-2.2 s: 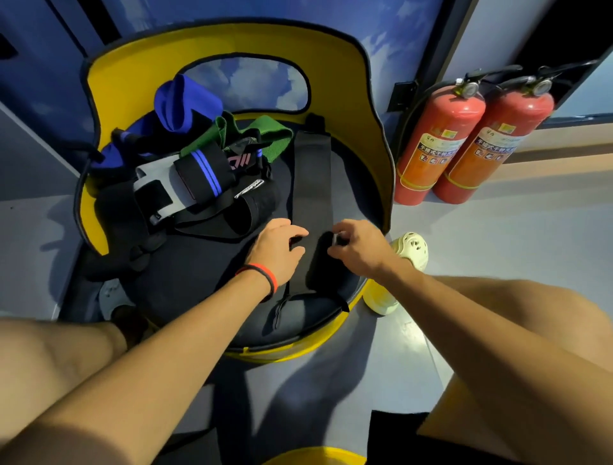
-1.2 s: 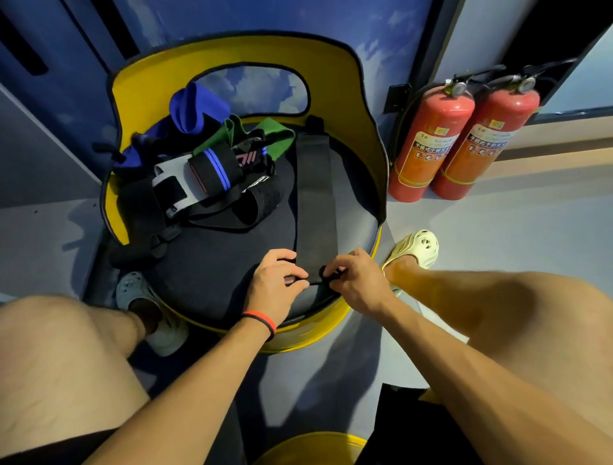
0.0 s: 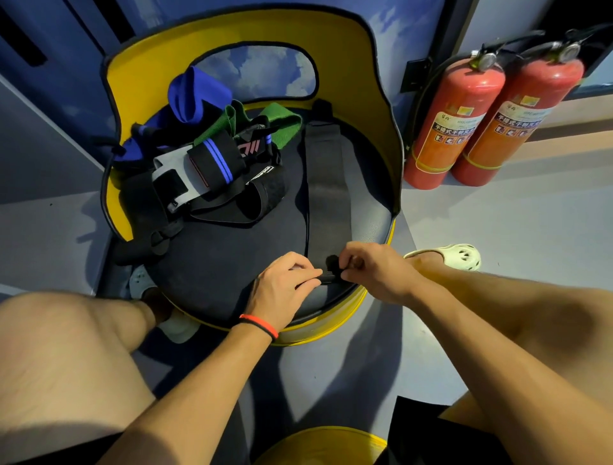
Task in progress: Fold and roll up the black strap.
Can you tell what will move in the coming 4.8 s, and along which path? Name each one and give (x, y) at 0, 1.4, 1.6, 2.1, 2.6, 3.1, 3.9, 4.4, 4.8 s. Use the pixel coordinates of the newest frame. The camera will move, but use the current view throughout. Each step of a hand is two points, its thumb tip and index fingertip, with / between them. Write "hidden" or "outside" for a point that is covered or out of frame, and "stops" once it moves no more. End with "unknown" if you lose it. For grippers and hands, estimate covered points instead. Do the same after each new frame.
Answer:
black strap with yellow XUEYING lettering: (327, 197) (321, 194) (320, 192) (320, 193) (316, 199) (314, 205) (315, 199) (318, 209) (317, 200)
left hand: (316, 279)/(319, 273) (305, 265)/(307, 262) (304, 260)/(308, 257) (311, 267)/(315, 257) (301, 260)/(304, 255) (304, 262)/(296, 263) (307, 262)/(303, 252) (308, 259)/(303, 263) (310, 239)/(299, 239)
right hand: (345, 270)/(342, 268) (337, 265)/(330, 257) (338, 256)/(339, 260) (339, 268)/(338, 252) (332, 270)/(328, 260) (332, 262)/(337, 261) (333, 264)/(328, 248) (337, 256)/(350, 253) (337, 263)/(323, 249)

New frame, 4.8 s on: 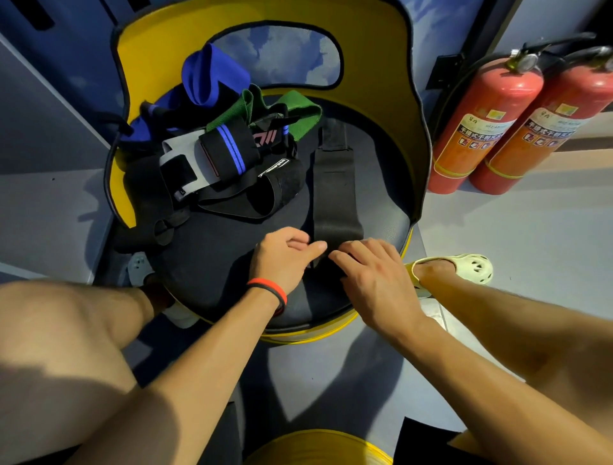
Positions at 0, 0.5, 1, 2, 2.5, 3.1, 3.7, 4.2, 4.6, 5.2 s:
black strap with yellow XUEYING lettering: (335, 201) (333, 211) (334, 209) (329, 219) (335, 219) (341, 227) (341, 226) (341, 237) (340, 227) (342, 223)
left hand: (324, 242)/(312, 241) (312, 232)/(321, 214) (313, 238)/(321, 217) (325, 257)/(319, 253) (322, 250)/(317, 246) (333, 250)/(318, 266) (338, 258)/(328, 242) (333, 262)/(319, 248) (341, 239)/(317, 255) (332, 214)/(338, 191)
right hand: (350, 270)/(336, 254) (344, 275)/(330, 258) (342, 259)/(331, 245) (346, 277)/(340, 257) (346, 272)/(339, 247) (352, 259)/(364, 252) (353, 264)/(351, 238) (350, 269)/(362, 254) (352, 277)/(346, 250) (350, 273)/(351, 242)

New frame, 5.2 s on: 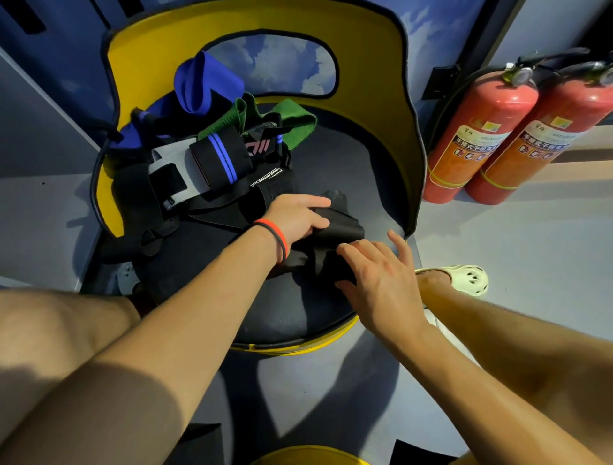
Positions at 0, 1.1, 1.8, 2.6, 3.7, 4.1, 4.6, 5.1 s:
black strap with yellow XUEYING lettering: (335, 235) (341, 242) (339, 259) (333, 268) (330, 268) (322, 268) (315, 260) (316, 257)
left hand: (325, 225)/(331, 202) (330, 234)/(332, 237) (333, 280)/(333, 253) (329, 281)/(320, 249) (334, 278)/(327, 250) (331, 286)/(326, 248) (325, 273)/(317, 251) (325, 247)/(320, 229)
right hand: (342, 286)/(344, 255) (339, 273)/(334, 248) (352, 290)/(345, 252) (344, 275)/(343, 252) (336, 299)/(336, 249) (333, 296)/(326, 251) (328, 273)/(330, 245) (339, 279)/(335, 237)

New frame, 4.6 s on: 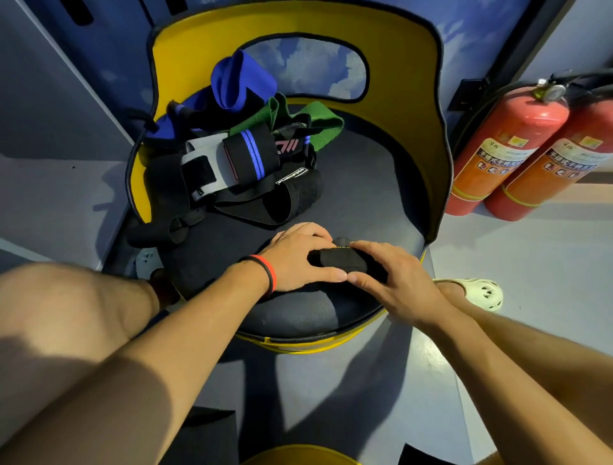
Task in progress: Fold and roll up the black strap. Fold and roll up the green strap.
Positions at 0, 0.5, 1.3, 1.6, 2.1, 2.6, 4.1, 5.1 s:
black strap with yellow XUEYING lettering: (341, 259) (342, 256) (342, 240) (363, 242) (370, 234) (406, 179) (419, 157) (419, 157)
black strap with BLIZZSTAR label: (286, 198) (286, 198) (286, 198) (286, 198) (286, 198) (286, 198) (286, 198) (306, 213)
left hand: (347, 273)/(338, 252) (347, 248)/(343, 230) (347, 258)/(344, 227) (367, 262)/(360, 227) (363, 256)/(366, 214) (407, 198)/(395, 170) (263, 169)/(269, 160) (249, 186)/(266, 160)
right hand: (350, 273)/(351, 246) (358, 280)/(358, 239) (353, 256)/(358, 225) (358, 257)/(372, 229) (367, 253)/(371, 223) (420, 212)/(438, 173) (321, 197)/(328, 193) (329, 209)/(336, 203)

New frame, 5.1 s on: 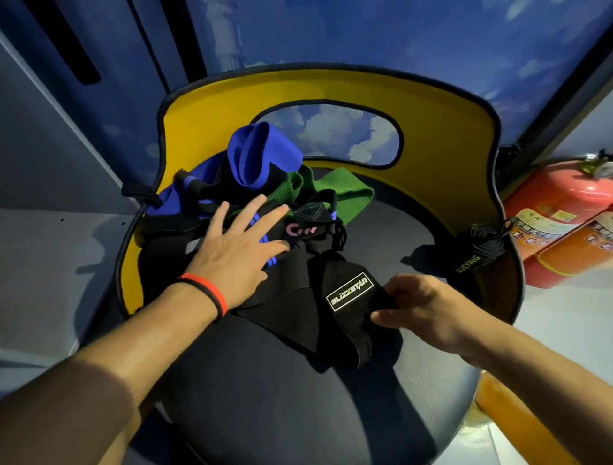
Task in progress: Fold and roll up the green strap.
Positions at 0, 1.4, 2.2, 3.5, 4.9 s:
black strap with BLIZZSTAR label: (340, 316) (378, 353) (392, 347) (374, 334) (412, 360)
grey strap with black velcro tab: (216, 245) (216, 245) (294, 314) (223, 270) (254, 301)
left hand: (267, 273)/(288, 241) (266, 288)/(276, 259) (306, 283)/(308, 285) (360, 321)/(343, 271) (386, 343)/(371, 334)
right hand: (371, 316)/(379, 307) (411, 309)/(424, 307) (416, 270)/(416, 276) (391, 273)/(398, 288) (404, 272)/(434, 300)

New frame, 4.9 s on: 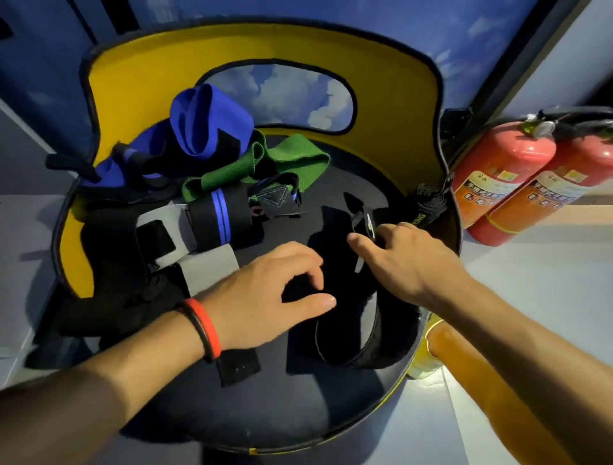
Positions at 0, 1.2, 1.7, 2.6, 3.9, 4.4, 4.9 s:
black strap with BLIZZSTAR label: (359, 312) (337, 248) (344, 282) (333, 285) (321, 314) stops
left hand: (329, 296)/(318, 290) (310, 309)/(309, 295) (322, 294)/(287, 310) (331, 294)/(310, 308) (308, 331)/(293, 312) (195, 210)/(182, 205) (139, 227)/(143, 200)
right hand: (350, 230)/(379, 256) (355, 220)/(361, 167) (371, 255)/(362, 208) (333, 280)/(334, 239) (333, 311)/(331, 237) (292, 215)/(299, 212) (240, 210)/(250, 201)

